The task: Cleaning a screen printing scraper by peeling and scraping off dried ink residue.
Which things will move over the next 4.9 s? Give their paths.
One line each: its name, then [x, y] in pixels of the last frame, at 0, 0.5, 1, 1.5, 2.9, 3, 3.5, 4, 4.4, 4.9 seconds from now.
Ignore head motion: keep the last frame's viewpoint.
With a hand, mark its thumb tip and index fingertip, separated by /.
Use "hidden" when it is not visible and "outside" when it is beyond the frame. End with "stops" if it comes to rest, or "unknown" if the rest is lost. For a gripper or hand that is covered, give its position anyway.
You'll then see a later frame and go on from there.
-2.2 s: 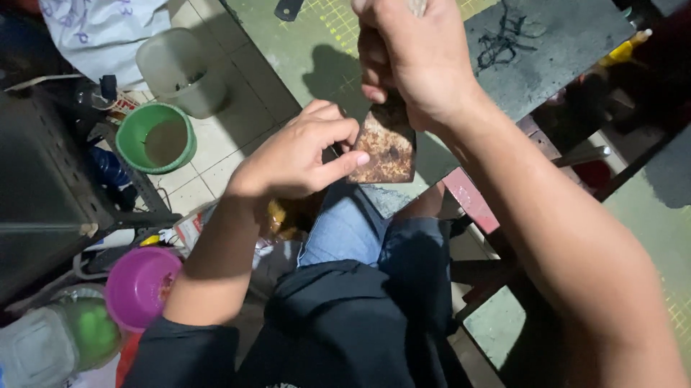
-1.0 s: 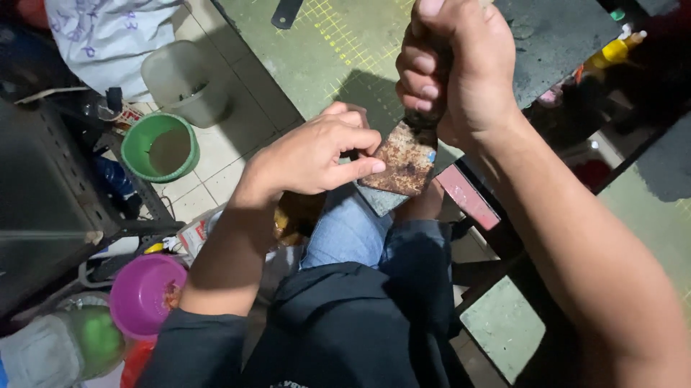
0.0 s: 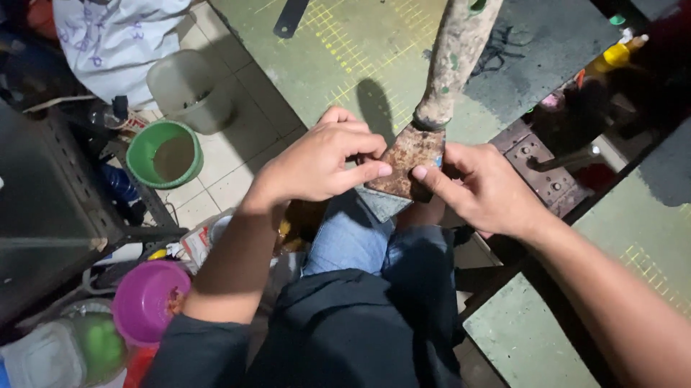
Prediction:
rusty scraper with paint-crusted handle: [429, 126] [421, 134] [541, 74] [444, 112] [349, 87] [345, 86] [351, 93] [357, 114] [360, 108] [408, 102]
left hand: [384, 171]/[368, 171] [380, 178]/[362, 177] [375, 144]/[380, 145] [403, 161]/[387, 159] [345, 145]/[334, 160] [344, 142]/[332, 157] [347, 150]/[334, 165] [352, 169]/[337, 182] [353, 168]/[338, 180] [382, 155]/[364, 159]
right hand: [420, 172]/[442, 186] [417, 175]/[440, 187] [480, 143]/[482, 145] [432, 160]/[427, 164] [356, 131]/[377, 139] [354, 128]/[375, 136] [363, 136]/[372, 138] [369, 151]/[384, 153] [371, 151]/[386, 154] [403, 142]/[410, 147]

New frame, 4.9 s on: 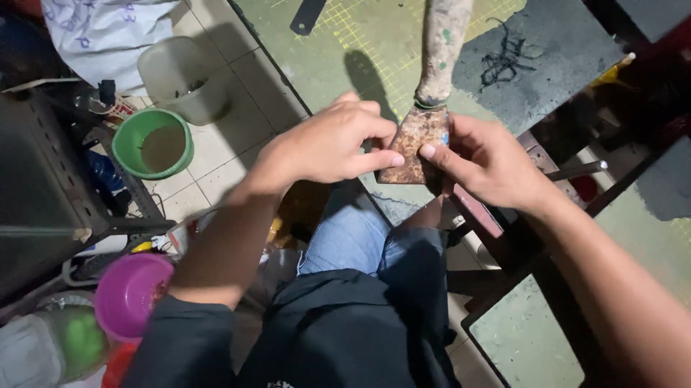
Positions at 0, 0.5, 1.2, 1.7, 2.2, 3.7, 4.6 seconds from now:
rusty scraper with paint-crusted handle: [429, 108] [426, 119] [526, 53] [571, 122] [547, 179] [508, 192] [516, 189]
left hand: [399, 159]/[379, 162] [389, 172]/[363, 172] [380, 138]/[385, 148] [374, 198]/[380, 198] [406, 204]/[403, 188] [440, 198]/[431, 197] [444, 192]/[436, 192]
right hand: [420, 148]/[427, 153] [412, 162]/[436, 168] [491, 120]/[488, 119] [506, 175]/[516, 167] [493, 205]/[492, 230] [458, 213]/[460, 255] [460, 208]/[470, 247]

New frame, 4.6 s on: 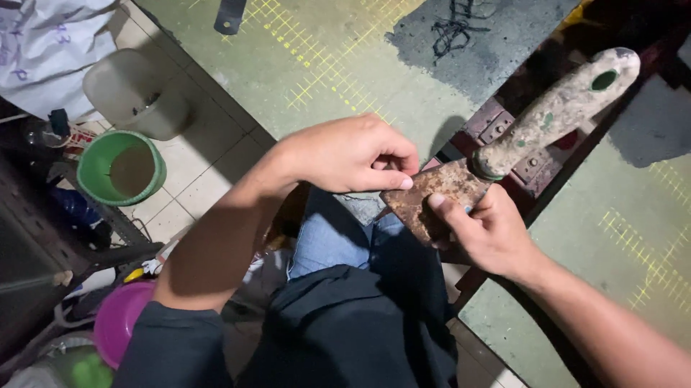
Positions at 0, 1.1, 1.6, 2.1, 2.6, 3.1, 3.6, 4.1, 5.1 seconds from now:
rusty scraper with paint-crusted handle: [483, 167] [478, 171] [486, 165] [478, 167] [473, 159] [470, 168] [482, 166] [475, 139] [447, 133]
left hand: [409, 182]/[402, 183] [401, 191]/[395, 189] [403, 182]/[399, 186] [402, 183]/[395, 187] [396, 181]/[391, 181] [395, 186]/[388, 185] [406, 184]/[398, 182] [409, 180]/[399, 174] [388, 178]/[372, 175]
right hand: [429, 196]/[445, 236] [426, 199]/[451, 232] [427, 195]/[448, 228] [422, 193]/[443, 229] [419, 191]/[431, 231] [412, 202]/[424, 249] [433, 200]/[436, 236] [443, 185]/[429, 175] [417, 178]/[443, 181]

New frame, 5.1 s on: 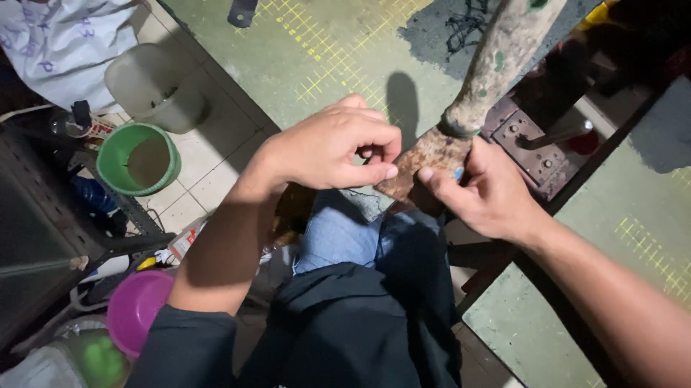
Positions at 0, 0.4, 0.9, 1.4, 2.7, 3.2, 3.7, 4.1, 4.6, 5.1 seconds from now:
rusty scraper with paint-crusted handle: [457, 129] [448, 145] [461, 122] [444, 141] [469, 116] [453, 71] [591, 30] [623, 57] [594, 60] [433, 73]
left hand: [395, 173]/[379, 169] [387, 180]/[373, 175] [394, 163]/[386, 165] [381, 177]/[367, 175] [386, 166]/[372, 173] [357, 179]/[358, 167] [397, 85]/[384, 101] [447, 32]/[445, 30] [412, 78]/[444, 1] [347, 131]/[362, 93]
right hand: [425, 174]/[451, 178] [422, 180]/[434, 183] [433, 162]/[438, 167] [415, 177]/[431, 189] [422, 171]/[426, 175] [415, 135]/[415, 135] [513, 96]/[521, 93] [550, 110]/[574, 124] [529, 110]/[548, 119] [412, 138]/[395, 126]

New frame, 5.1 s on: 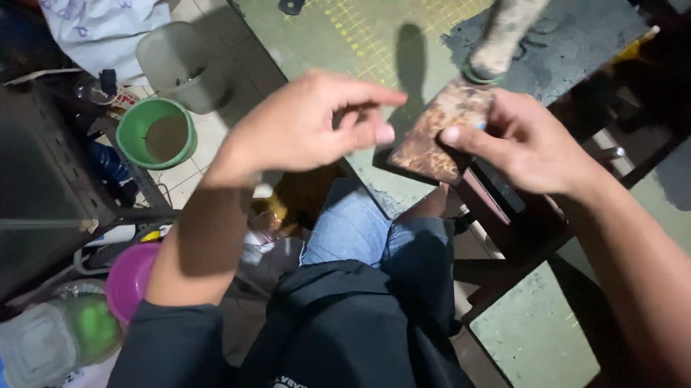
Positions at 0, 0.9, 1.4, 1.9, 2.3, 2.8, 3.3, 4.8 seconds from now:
rusty scraper with paint-crusted handle: [480, 79] [424, 98] [426, 95] [418, 99] [413, 102] [403, 110] [405, 111] [465, 101]
left hand: [390, 124]/[409, 89] [390, 159]/[370, 154] [389, 156]/[370, 154] [383, 161]/[368, 155] [374, 161]/[369, 155] [370, 169]/[364, 162] [372, 169]/[364, 162] [406, 162]/[393, 162]
right hand: [450, 139]/[433, 126] [409, 146]/[421, 146] [407, 145]/[413, 147] [401, 151]/[411, 154] [390, 151]/[410, 163] [391, 157]/[412, 163] [391, 157]/[412, 167] [450, 142]/[443, 144]

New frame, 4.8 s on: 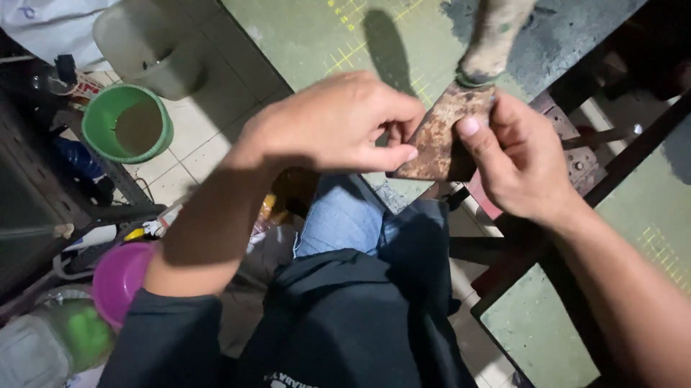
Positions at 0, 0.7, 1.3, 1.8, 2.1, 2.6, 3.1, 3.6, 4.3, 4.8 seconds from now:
rusty scraper with paint-crusted handle: [475, 84] [458, 96] [452, 103] [462, 102] [455, 110] [457, 101] [441, 107] [430, 115] [467, 114] [451, 119]
left hand: [409, 154]/[394, 154] [402, 160]/[381, 155] [401, 168]/[374, 157] [412, 162]/[386, 155] [406, 169]/[375, 158] [407, 162]/[375, 159] [394, 165]/[363, 156] [391, 172]/[360, 164] [416, 167]/[393, 170] [402, 175]/[369, 174]
right hand: [459, 131]/[449, 133] [446, 135]/[461, 147] [441, 141]/[460, 154] [449, 140]/[460, 151] [442, 145]/[461, 158] [446, 139]/[437, 141] [431, 143]/[445, 156] [425, 151]/[436, 165] [453, 143]/[464, 163] [439, 154]/[476, 171]

